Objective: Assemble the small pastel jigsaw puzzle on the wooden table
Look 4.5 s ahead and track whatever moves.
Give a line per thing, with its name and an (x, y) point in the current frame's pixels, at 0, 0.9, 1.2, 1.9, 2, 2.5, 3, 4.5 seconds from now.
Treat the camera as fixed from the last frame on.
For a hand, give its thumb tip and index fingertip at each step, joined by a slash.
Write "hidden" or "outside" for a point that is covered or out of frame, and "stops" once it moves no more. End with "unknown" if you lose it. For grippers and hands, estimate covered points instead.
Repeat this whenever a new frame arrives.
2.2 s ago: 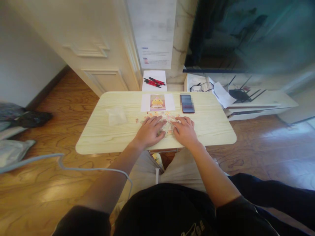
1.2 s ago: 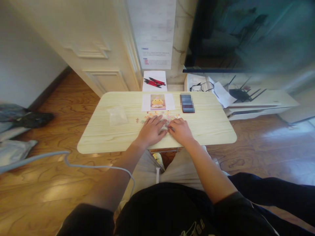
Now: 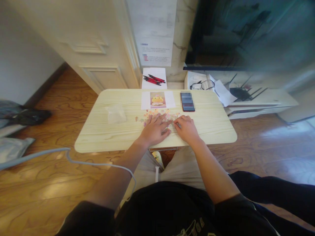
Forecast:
left hand: (170, 131)/(172, 121) (168, 131)/(170, 122) (169, 131)/(171, 123) (169, 130)/(172, 128) (169, 130)/(172, 128) (170, 131)/(172, 129) (172, 135)/(176, 128) (167, 130)/(167, 123)

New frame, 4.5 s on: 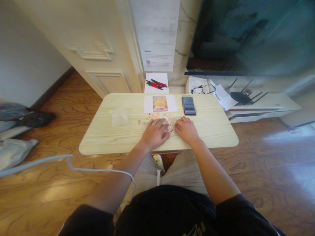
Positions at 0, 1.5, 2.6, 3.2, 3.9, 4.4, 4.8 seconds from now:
left hand: (169, 133)/(169, 126) (165, 134)/(166, 124) (174, 128)/(173, 119) (171, 128)/(169, 117) (164, 129)/(160, 116) (167, 130)/(164, 117) (174, 132)/(171, 119)
right hand: (177, 127)/(175, 126) (177, 122)/(174, 119) (178, 121)/(177, 120) (179, 121)/(179, 120) (177, 122)/(174, 115) (185, 124)/(183, 120) (182, 125)/(181, 124)

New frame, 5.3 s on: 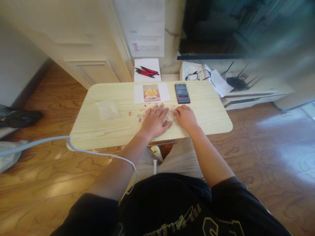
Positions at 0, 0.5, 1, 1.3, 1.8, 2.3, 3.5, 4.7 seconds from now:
pile of small pastel jigsaw pieces: (158, 113) (157, 114) (154, 113) (154, 113) (154, 113) (155, 113) (165, 115) (158, 114)
left hand: (171, 123)/(169, 109) (174, 124)/(172, 112) (175, 125)/(175, 113) (178, 125)/(179, 113) (181, 125)/(181, 113) (182, 123)/(180, 113) (166, 122)/(165, 111) (172, 123)/(170, 112)
right hand: (176, 111)/(175, 113) (179, 111)/(177, 110) (183, 113)/(180, 110) (183, 114)/(181, 111) (184, 113)/(185, 112) (186, 112)/(183, 111) (177, 110)/(174, 108) (178, 111)/(176, 111)

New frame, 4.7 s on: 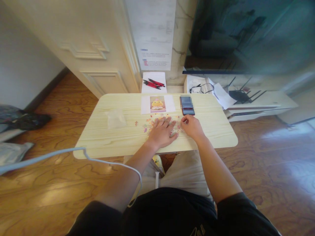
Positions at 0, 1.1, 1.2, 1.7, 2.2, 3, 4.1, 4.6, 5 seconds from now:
left hand: (177, 134)/(176, 123) (167, 129)/(163, 118) (166, 129)/(162, 117) (164, 131)/(161, 120) (158, 132)/(152, 119) (166, 136)/(160, 121) (184, 141)/(183, 129) (182, 140)/(182, 130) (181, 140)/(181, 130)
right hand: (183, 122)/(181, 122) (165, 118)/(165, 112) (166, 117)/(167, 111) (166, 127)/(166, 118) (171, 135)/(174, 122) (181, 139)/(181, 127) (186, 142)/(186, 131) (187, 131)/(184, 127) (187, 130)/(186, 128)

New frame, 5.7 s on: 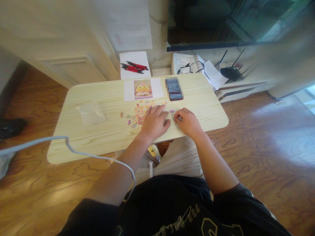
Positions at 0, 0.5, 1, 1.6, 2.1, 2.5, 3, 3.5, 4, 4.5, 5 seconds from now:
left hand: (169, 120)/(169, 115) (169, 117)/(171, 117) (164, 119)/(166, 116) (151, 126)/(143, 110) (142, 124)/(129, 111) (149, 124)/(141, 109) (148, 124)/(142, 110) (127, 119)/(128, 111) (141, 124)/(143, 115) (144, 128)/(148, 123) (146, 129)/(150, 126)
right hand: (177, 118)/(175, 119) (182, 117)/(181, 117) (181, 119)/(177, 115) (158, 130)/(159, 115) (157, 131)/(156, 116) (156, 129)/(155, 115) (158, 130)/(157, 116) (157, 128)/(154, 117) (154, 128)/(151, 118) (153, 132)/(149, 126) (154, 136)/(150, 129)

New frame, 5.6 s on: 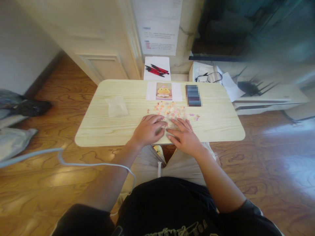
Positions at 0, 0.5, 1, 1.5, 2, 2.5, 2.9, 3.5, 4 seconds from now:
left hand: (163, 130)/(167, 126) (163, 127)/(164, 115) (153, 119)/(151, 108) (161, 127)/(165, 119) (162, 126)/(164, 118) (169, 130)/(173, 118) (171, 127)/(173, 114) (165, 125)/(167, 115) (170, 125)/(171, 115)
right hand: (170, 138)/(167, 132) (172, 134)/(172, 122) (171, 135)/(169, 124) (171, 133)/(170, 122) (172, 132)/(171, 120) (173, 122)/(172, 114) (173, 122)/(172, 114) (172, 122)/(168, 116) (175, 124)/(172, 115)

